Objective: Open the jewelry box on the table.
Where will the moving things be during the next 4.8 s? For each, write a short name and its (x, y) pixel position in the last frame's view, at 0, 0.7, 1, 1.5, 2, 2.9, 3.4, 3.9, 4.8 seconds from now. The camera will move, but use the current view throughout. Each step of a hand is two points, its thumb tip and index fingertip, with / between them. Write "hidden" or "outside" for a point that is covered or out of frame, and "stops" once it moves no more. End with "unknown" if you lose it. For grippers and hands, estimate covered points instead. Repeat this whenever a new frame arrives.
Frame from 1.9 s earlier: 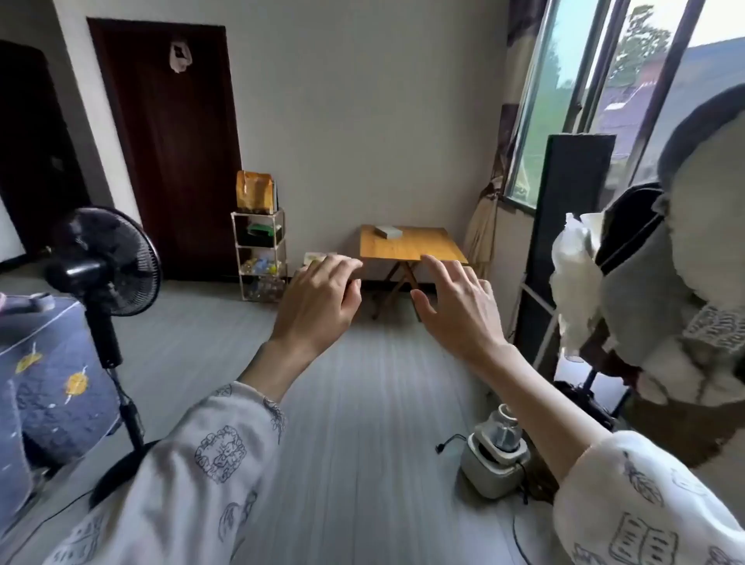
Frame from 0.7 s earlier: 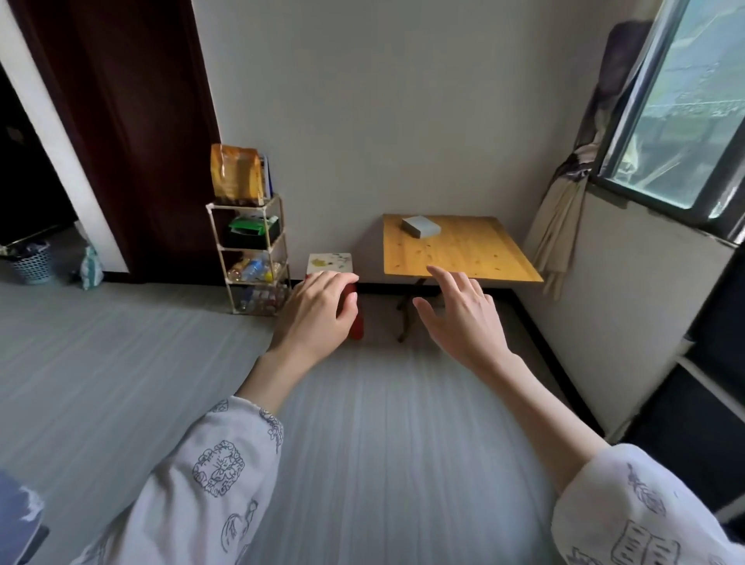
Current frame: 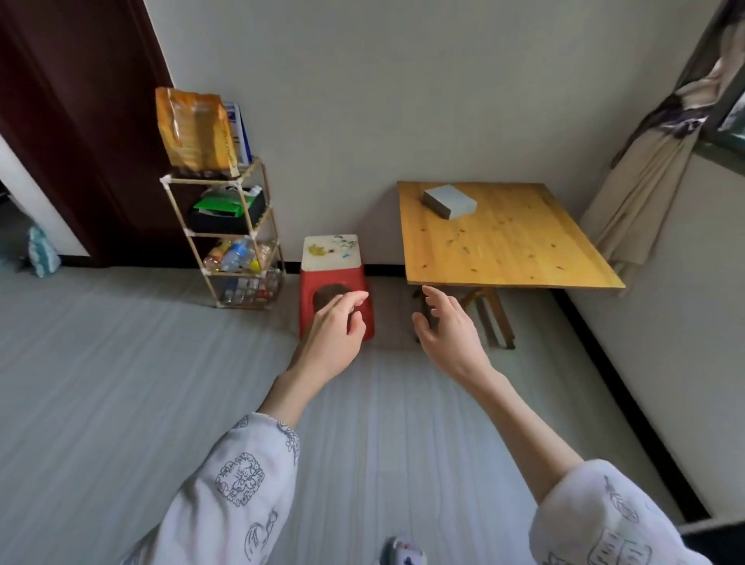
gray jewelry box: (449, 202) (449, 202) (449, 202) (449, 202) (449, 202) (448, 201) (459, 201) (480, 205) (479, 203)
left hand: (354, 312)/(365, 292) (364, 205)/(370, 199) (355, 177)/(362, 174) (377, 152)/(384, 151) (425, 145)/(431, 146) (428, 197)/(449, 189) (444, 196)/(460, 186) (458, 201)/(454, 205) (464, 193)/(465, 190)
right hand: (415, 311)/(424, 281) (403, 207)/(408, 199) (391, 181)/(397, 177) (405, 160)/(411, 159) (448, 154)/(455, 155) (451, 198)/(464, 208) (467, 200)/(474, 207) (471, 204)/(488, 205) (467, 212)/(488, 211)

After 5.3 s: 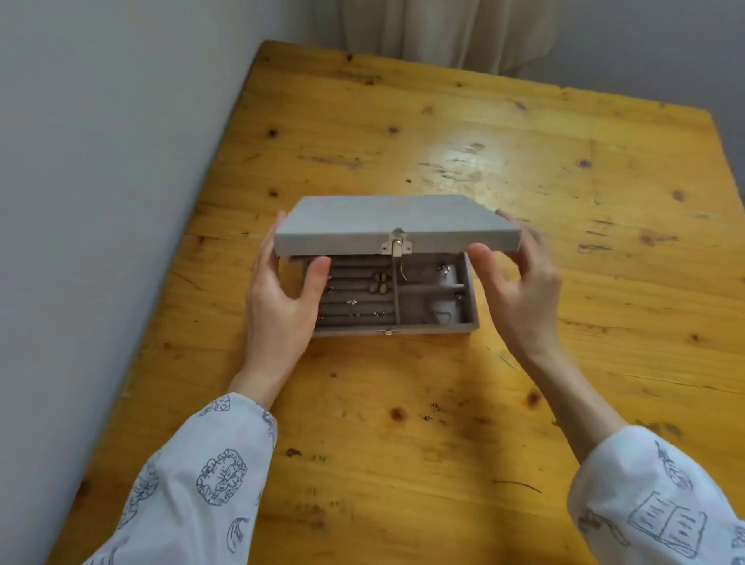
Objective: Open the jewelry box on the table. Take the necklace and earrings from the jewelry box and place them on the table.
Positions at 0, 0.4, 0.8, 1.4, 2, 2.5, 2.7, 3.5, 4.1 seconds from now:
gray jewelry box: (395, 266) (390, 216) (391, 222) (410, 360) (409, 363) (408, 359) (410, 357) (398, 323) (398, 323)
thin chain necklace with metal pendant: hidden (343, 294) (343, 294) (343, 294) (343, 294) (343, 294) (346, 282) (352, 249) (503, 398)
left hand: (329, 252)/(287, 215) (308, 172)/(288, 134) (318, 176)/(290, 139) (346, 345)/(301, 291) (348, 343)/(299, 291) (326, 298)/(314, 268) (344, 278)/(330, 262) (356, 170)/(358, 180) (487, 288)/(481, 302)
right hand: (473, 240)/(486, 212) (479, 161)/(484, 137) (463, 182)/(476, 159) (474, 344)/(521, 298) (459, 347)/(519, 301) (462, 353)/(523, 307) (469, 346)/(524, 302) (517, 282)/(541, 259) (515, 418)/(473, 414)

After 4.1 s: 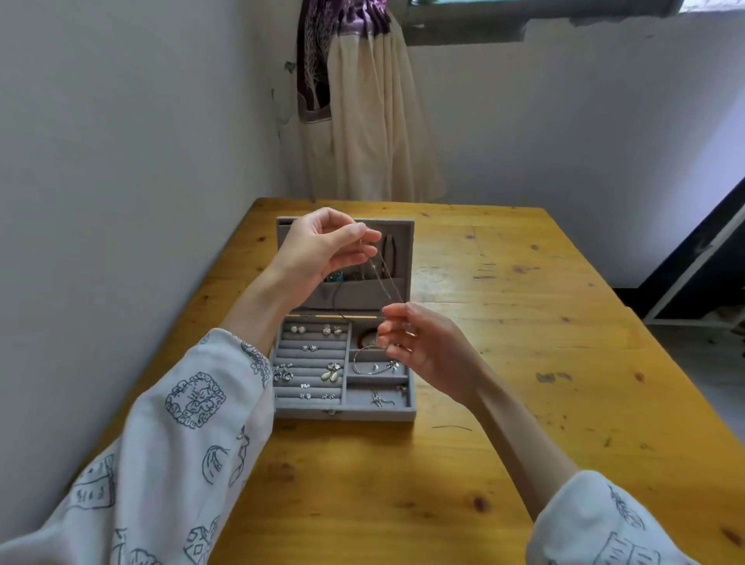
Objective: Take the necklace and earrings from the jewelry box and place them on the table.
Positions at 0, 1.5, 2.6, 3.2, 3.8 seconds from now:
thin chain necklace with metal pendant: (383, 280) (548, 333) stops
blue feather earring: (330, 285) (330, 285) hidden (323, 268) (322, 269)
blue feather earring: (340, 289) (340, 289) hidden (330, 270) (330, 270)
left hand: (363, 226)/(358, 227) (523, 294)/(524, 286) (334, 253)/(322, 251) (319, 250)/(319, 244) (319, 246)/(317, 246)
right hand: (399, 302)/(380, 314) (581, 356)/(582, 354) (344, 272)/(342, 255) (329, 256)/(329, 259) (331, 249)/(326, 248)

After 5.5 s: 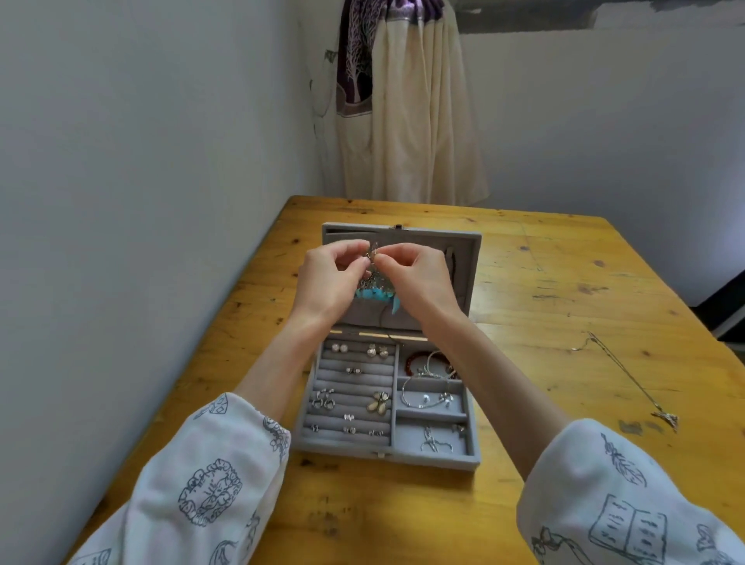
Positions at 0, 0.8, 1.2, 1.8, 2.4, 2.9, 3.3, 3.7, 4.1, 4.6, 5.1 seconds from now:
blue feather earring: (367, 284) (370, 491) (375, 436) (382, 496) (395, 479) (399, 476) (393, 462) (392, 459) (380, 450) stops
blue feather earring: (387, 288) (439, 525) (427, 463) (467, 539) (438, 490) (441, 493) (439, 505) stops
thin silver necklace with pale pendant: hidden (399, 240) (399, 240) (399, 240) (399, 240) (399, 240) (399, 240) (399, 240) (399, 240) (400, 227) (401, 225)
left hand: (362, 257)/(366, 239) (347, 477)/(367, 470) (353, 410)/(370, 397) (378, 489)/(388, 421) (373, 447)/(402, 406) (375, 434)/(399, 380) (378, 433)/(389, 401) (366, 409)/(387, 388) (381, 287)/(394, 274) (397, 225)/(390, 225) (398, 215)/(398, 221)
right hand: (376, 252)/(369, 250) (423, 467)/(424, 478) (415, 406)/(412, 413) (430, 480)/(436, 492) (427, 431)/(422, 432) (427, 421)/(424, 420) (388, 479)/(377, 464) (397, 438)/(389, 433) (429, 279)/(421, 271) (418, 227)/(412, 244) (420, 227)/(416, 244)

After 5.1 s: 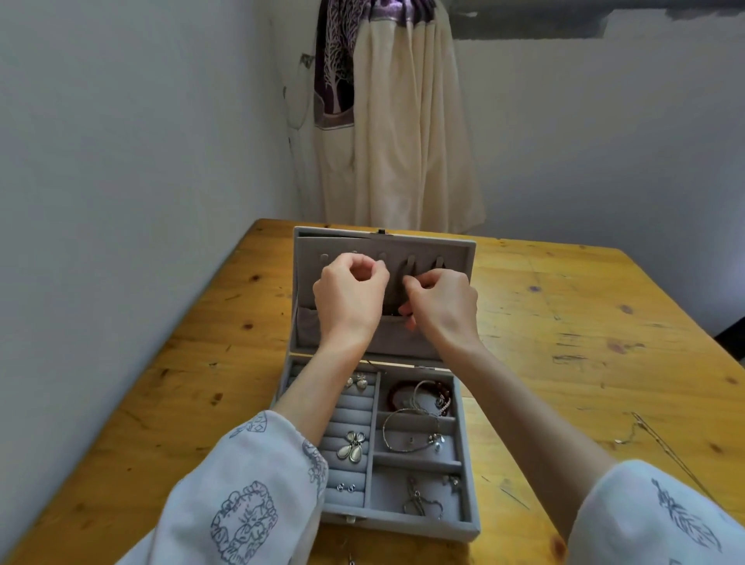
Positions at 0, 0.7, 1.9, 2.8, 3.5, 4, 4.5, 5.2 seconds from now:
thin silver necklace with pale pendant: (383, 270) (400, 223) (577, 446) (584, 437) (581, 431) stops
brown cord necklace with white pendant: (406, 273) (406, 273) (406, 273) (406, 273) (404, 277) (405, 276) (407, 231) (472, 316)
left hand: (379, 256)/(380, 263) (419, 147)/(415, 155) (559, 394)/(557, 370) (556, 364)/(567, 356) (393, 274)/(387, 270) (408, 244)/(412, 248) (378, 165)/(380, 161) (401, 255)/(411, 231)
right hand: (409, 272)/(404, 296) (371, 281)/(361, 281) (676, 533)/(683, 548) (650, 447)/(645, 470) (432, 303)/(419, 290) (405, 298)/(398, 292) (429, 262)/(418, 294) (554, 383)/(539, 375)

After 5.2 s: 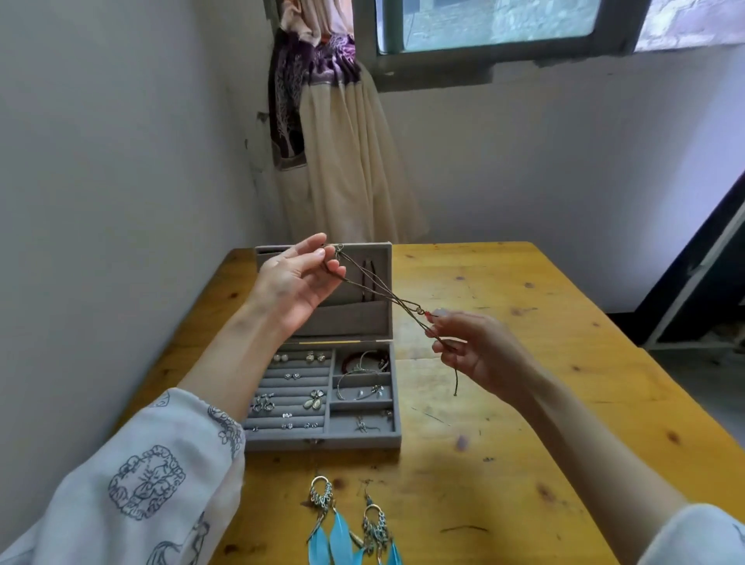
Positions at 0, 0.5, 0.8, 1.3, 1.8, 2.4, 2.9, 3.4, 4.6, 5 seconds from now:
brown cord necklace with white pendant: (384, 291) (462, 378) (478, 380) (463, 390) (464, 389) (444, 310) stops
dark red beaded necklace: (368, 281) (368, 281) (368, 281) (368, 281) (368, 281) (368, 281) (370, 271) (371, 270) (406, 238) (458, 318)
left hand: (326, 254)/(330, 238) (427, 317)/(431, 305) (449, 315)/(445, 300) (443, 337)/(440, 312) (470, 377)/(452, 344) (355, 306)/(368, 298) (331, 303)/(340, 290) (330, 304)/(345, 298) (390, 233)/(391, 231) (407, 323)/(417, 328)
right hand: (432, 323)/(423, 320) (507, 441)/(512, 455) (529, 454)/(536, 473) (518, 450)/(535, 476) (504, 455)/(512, 449) (392, 331)/(388, 321) (369, 273)/(375, 278) (375, 276)/(374, 281) (417, 216)/(415, 213) (486, 221)/(487, 231)

